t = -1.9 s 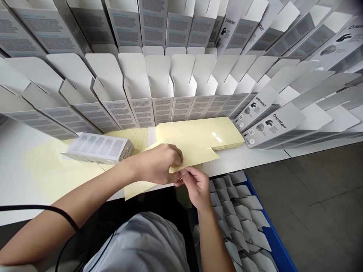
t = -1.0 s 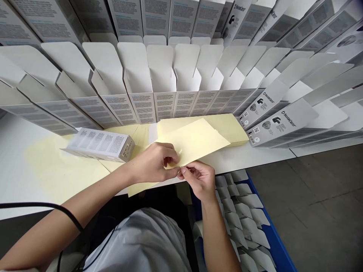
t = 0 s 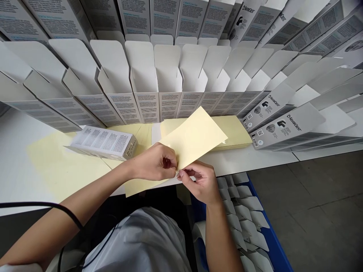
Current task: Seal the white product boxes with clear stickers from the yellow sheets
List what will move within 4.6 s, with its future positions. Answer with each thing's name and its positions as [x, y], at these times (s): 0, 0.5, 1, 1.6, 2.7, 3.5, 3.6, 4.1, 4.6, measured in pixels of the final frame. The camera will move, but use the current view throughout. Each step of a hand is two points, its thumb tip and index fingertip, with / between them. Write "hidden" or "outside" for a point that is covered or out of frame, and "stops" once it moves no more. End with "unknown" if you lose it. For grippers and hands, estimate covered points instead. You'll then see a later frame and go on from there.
yellow sticker sheet: [181, 148] [177, 154] [173, 154] stops
left hand: [171, 171]/[173, 176] [168, 163]/[169, 167] [159, 171]/[155, 180] [130, 154]/[121, 136] [131, 148]/[120, 133] [130, 149]/[119, 131] stops
right hand: [180, 173]/[179, 176] [187, 168]/[186, 172] [177, 163]/[173, 178] [155, 149]/[153, 159] [126, 139]/[132, 147] [124, 141]/[131, 149] [124, 141]/[131, 149] [126, 141]/[130, 148] [121, 144]/[132, 150]

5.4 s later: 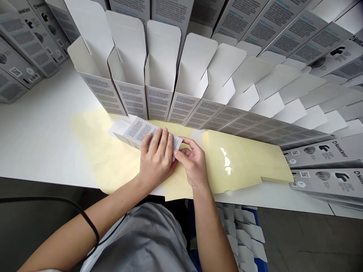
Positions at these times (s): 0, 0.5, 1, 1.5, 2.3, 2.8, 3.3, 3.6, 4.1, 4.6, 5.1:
white product box: [146, 136] [148, 136] [147, 137] [147, 137] [148, 138] [153, 141] [175, 158] [312, 99] hidden outside outside
left hand: [177, 154]/[176, 134] [178, 154]/[175, 134] [178, 155]/[175, 134] [178, 155]/[174, 135] [177, 155]/[176, 135] [141, 153]/[107, 136] [181, 184]/[171, 137] [235, 162]/[260, 43] [188, 49]/[200, 53] [183, 58]/[197, 60] [185, 56]/[197, 57]
right hand: [173, 151]/[178, 138] [183, 141]/[179, 139] [177, 150]/[181, 141] [178, 147]/[179, 138] [184, 140]/[180, 140] [183, 151]/[179, 144] [196, 176]/[202, 142] [285, 158]/[317, 65] unknown

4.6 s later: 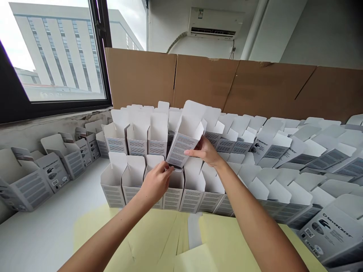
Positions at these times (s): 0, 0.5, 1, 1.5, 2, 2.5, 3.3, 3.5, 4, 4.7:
white product box: [186, 138] [180, 138] [177, 139] [177, 138] [177, 142] stops
white product box: [21, 182] [21, 182] [21, 182] [21, 182] [21, 182] [21, 182] [9, 190] [4, 209] [81, 247] [134, 247]
left hand: [166, 172]/[175, 169] [167, 171]/[174, 169] [166, 168]/[174, 164] [165, 167]/[175, 160] [148, 184]/[155, 180] [30, 217]/[34, 212] [26, 206]/[8, 207] [26, 223]/[12, 224] outside outside
right hand: [185, 153]/[185, 137] [181, 153]/[181, 136] [179, 157]/[181, 143] [179, 152]/[178, 143] [154, 170]/[147, 164] [32, 215]/[29, 211] [24, 222]/[44, 192] [31, 234]/[45, 202] outside/[113, 246] outside

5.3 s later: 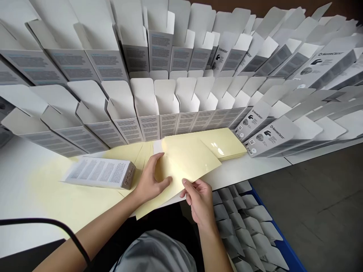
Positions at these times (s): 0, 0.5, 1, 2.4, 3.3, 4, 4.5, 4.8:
yellow sticker sheet: [179, 170] [178, 169] [179, 168] [178, 171] [171, 173] stops
left hand: [169, 176]/[164, 155] [161, 180]/[163, 155] [170, 175]/[174, 171] [163, 162]/[167, 166] [136, 185]/[132, 178] [128, 176]/[119, 163] stops
right hand: [182, 178]/[183, 186] [182, 174]/[183, 181] [180, 172]/[180, 177] [185, 174]/[189, 187] [155, 173]/[158, 181] [127, 166]/[130, 173] [124, 168]/[129, 176] [124, 170]/[129, 177]

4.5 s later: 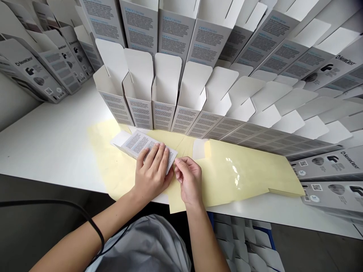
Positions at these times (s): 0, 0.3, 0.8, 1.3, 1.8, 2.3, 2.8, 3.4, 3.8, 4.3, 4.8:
white product box: [145, 150] [145, 149] [145, 149] [143, 148] [143, 148] [144, 148] [145, 148] [144, 149] [142, 149] [151, 152] [200, 165]
left hand: [172, 165]/[171, 148] [172, 165]/[171, 149] [170, 165]/[171, 148] [171, 164]/[171, 148] [172, 165]/[171, 147] [172, 165]/[171, 148] [173, 165]/[170, 149] [172, 167]/[171, 149] [172, 165]/[171, 149] [148, 160]/[121, 141] [201, 192]/[194, 142]
right hand: [176, 158]/[176, 167] [175, 159]/[176, 168] [169, 161]/[174, 168] [174, 152]/[173, 153] [169, 156]/[171, 150] [168, 164]/[171, 149] [174, 154]/[172, 150] [170, 162]/[171, 149] [174, 154]/[170, 148] [177, 163]/[172, 153] [208, 192]/[223, 138]

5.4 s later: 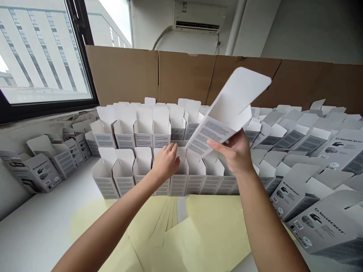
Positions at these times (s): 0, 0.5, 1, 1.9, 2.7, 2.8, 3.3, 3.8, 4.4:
white product box: [224, 117] [195, 120] [185, 130] [180, 130] [178, 133] stops
white product box: [35, 171] [35, 171] [35, 171] [35, 171] [35, 171] [35, 171] [35, 171] [35, 169] [5, 213]
left hand: [176, 156]/[178, 146] [169, 164]/[180, 158] [169, 165]/[180, 159] [173, 164]/[179, 152] [126, 191]/[132, 186] [101, 193]/[106, 188] [39, 197]/[28, 195] [43, 183]/[28, 181] [15, 235]/[30, 215]
right hand: [209, 140]/[219, 123] [191, 134]/[195, 122] [183, 143]/[185, 130] [179, 141]/[187, 136] [139, 173]/[134, 175] [106, 188]/[98, 190] [43, 189]/[47, 187] [48, 182]/[56, 181] [33, 234]/[58, 200]

